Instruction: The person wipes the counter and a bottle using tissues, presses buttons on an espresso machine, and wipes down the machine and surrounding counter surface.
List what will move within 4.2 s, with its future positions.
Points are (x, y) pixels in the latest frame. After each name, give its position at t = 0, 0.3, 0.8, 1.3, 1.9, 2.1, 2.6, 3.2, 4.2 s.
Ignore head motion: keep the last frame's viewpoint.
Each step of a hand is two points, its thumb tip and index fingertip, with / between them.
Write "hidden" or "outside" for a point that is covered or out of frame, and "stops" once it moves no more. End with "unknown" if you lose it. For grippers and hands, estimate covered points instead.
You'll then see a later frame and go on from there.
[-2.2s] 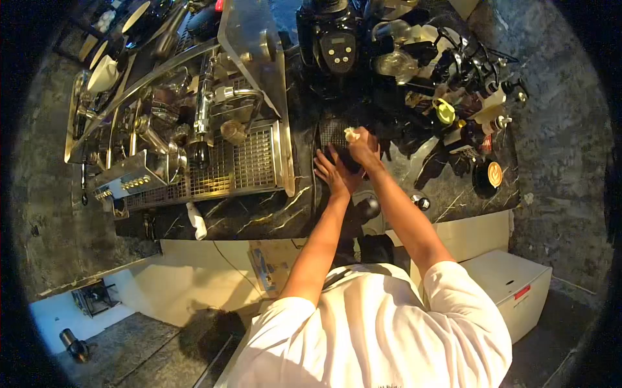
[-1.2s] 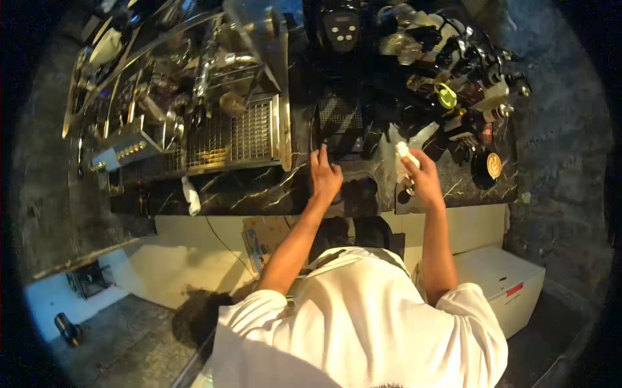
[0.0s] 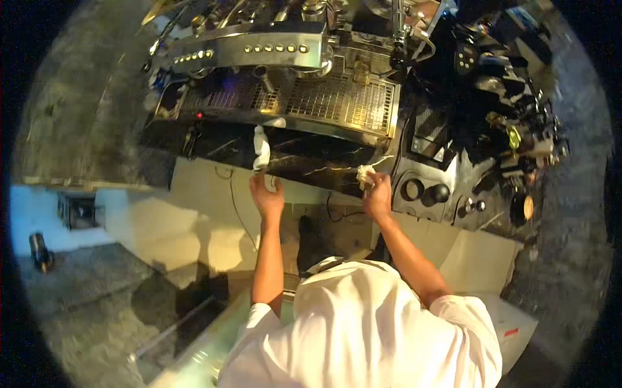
crumpled stained white tissue: (365, 177) (372, 165) (307, 157) (325, 147) (380, 164) (334, 145) (351, 163) (256, 155) (232, 159)
white handheld milk frother: (260, 148) (260, 148) (257, 149) (224, 203) (218, 198) (216, 197) (212, 205) (203, 215) (187, 214)
left hand: (276, 181)/(267, 167) (262, 163)/(241, 147) (263, 156)/(255, 156) (221, 215)/(225, 208) (218, 211)/(221, 204) (216, 210)/(219, 203) (211, 218)/(213, 210) (208, 229)/(207, 218) (194, 231)/(192, 220)
right hand: (368, 180)/(369, 174) (364, 175)/(361, 175) (312, 172)/(318, 161) (308, 152)/(313, 152) (374, 171)/(383, 170) (330, 154)/(334, 157) (347, 163)/(355, 166) (250, 158)/(255, 164) (243, 162)/(245, 156)

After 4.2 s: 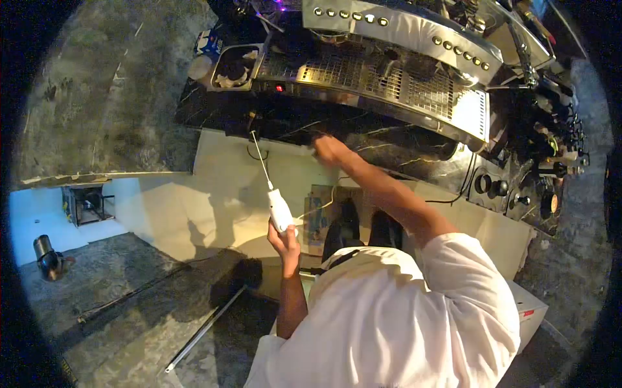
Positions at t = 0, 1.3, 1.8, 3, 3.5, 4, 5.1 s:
crumpled stained white tissue: (317, 143) (425, 160) (445, 166) (473, 164) (471, 149) (462, 151) (449, 144)
white handheld milk frother: (280, 210) (289, 162) (279, 150) (298, 122) stops
left hand: (291, 230)/(283, 216) (298, 167)/(297, 167) (311, 147)/(310, 151) (319, 144)/(302, 135) (347, 186)/(342, 175) (343, 188)/(346, 179) (306, 191)/(308, 182)
right hand: (331, 147)/(332, 140) (427, 158)/(424, 156) (449, 169)/(447, 166) (472, 172)/(473, 171) (467, 158)/(472, 152) (453, 158)/(458, 151) (440, 148)/(447, 142)

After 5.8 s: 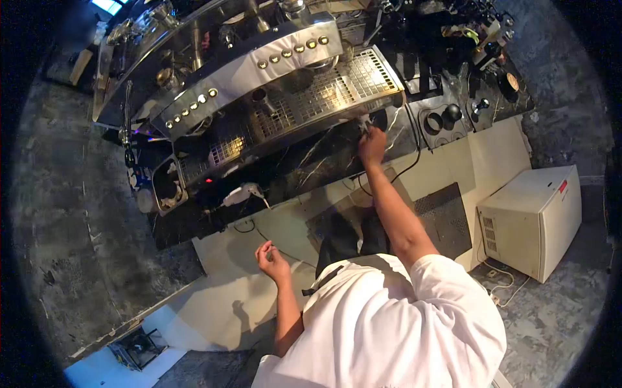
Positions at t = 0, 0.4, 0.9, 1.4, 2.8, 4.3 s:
crumpled stained white tissue: (363, 123) (313, 150) (349, 154) (372, 140) (296, 201) (408, 149)
left hand: (274, 250)/(271, 242) (274, 251)/(272, 243) (270, 249)/(268, 242) (261, 248)/(258, 240) (266, 249)/(263, 242) (342, 188)/(337, 179)
right hand: (361, 138)/(361, 132) (325, 160)/(324, 155) (361, 151)/(361, 139) (372, 145)/(374, 139) (304, 209)/(307, 200) (417, 155)/(412, 147)

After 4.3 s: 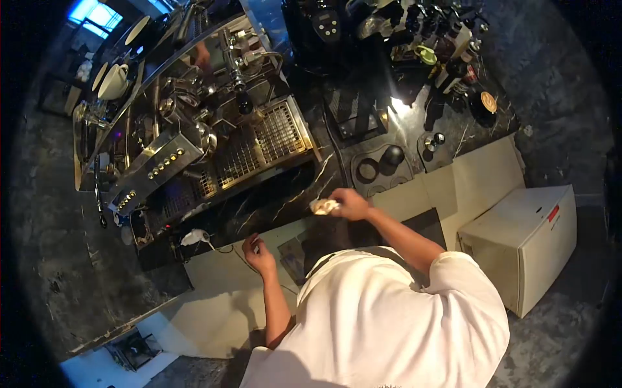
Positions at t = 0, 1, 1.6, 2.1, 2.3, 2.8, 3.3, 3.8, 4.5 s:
crumpled stained white tissue: (325, 207) (319, 150) (327, 158) (276, 186) (298, 177) (259, 191) (271, 201) (214, 237) (287, 206)
left hand: (261, 243)/(256, 235) (271, 262)/(268, 254) (246, 267)/(244, 261) (225, 271)/(223, 264) (226, 269)/(225, 262) (222, 275)/(221, 269) (221, 270)/(219, 263) (211, 283)/(209, 276) (214, 272)/(213, 264)
right hand: (334, 213)/(331, 203) (325, 158)/(321, 151) (328, 169)/(329, 164) (284, 194)/(286, 187) (300, 188)/(305, 181) (259, 203)/(262, 199) (275, 209)/(274, 202) (225, 234)/(227, 230) (292, 220)/(295, 214)

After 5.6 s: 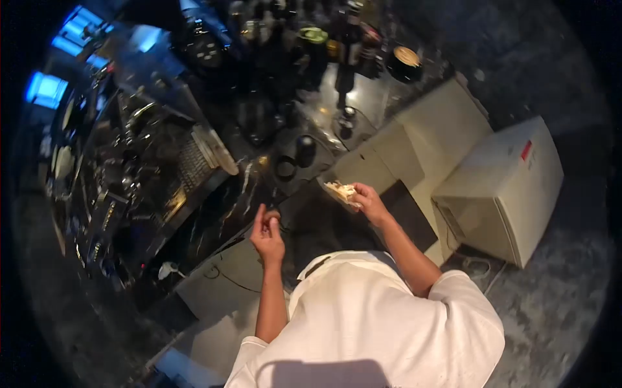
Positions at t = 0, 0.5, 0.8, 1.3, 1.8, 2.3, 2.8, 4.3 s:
crumpled stained white tissue: (341, 192) (284, 163) (311, 134) (389, 90) (329, 97) (245, 139) (237, 158) (244, 181)
left hand: (272, 220)/(264, 207) (240, 238)/(236, 231) (235, 206)/(234, 198) (290, 145)/(291, 133) (312, 143)/(305, 132) (247, 210)/(241, 203) (214, 233)/(209, 227) (242, 267)/(238, 260)
right hand: (352, 201)/(345, 194) (292, 170)/(288, 165) (319, 141)/(316, 136) (395, 97)/(391, 91) (339, 93)/(331, 93) (248, 138)/(249, 138) (243, 163)/(244, 159) (248, 188)/(254, 188)

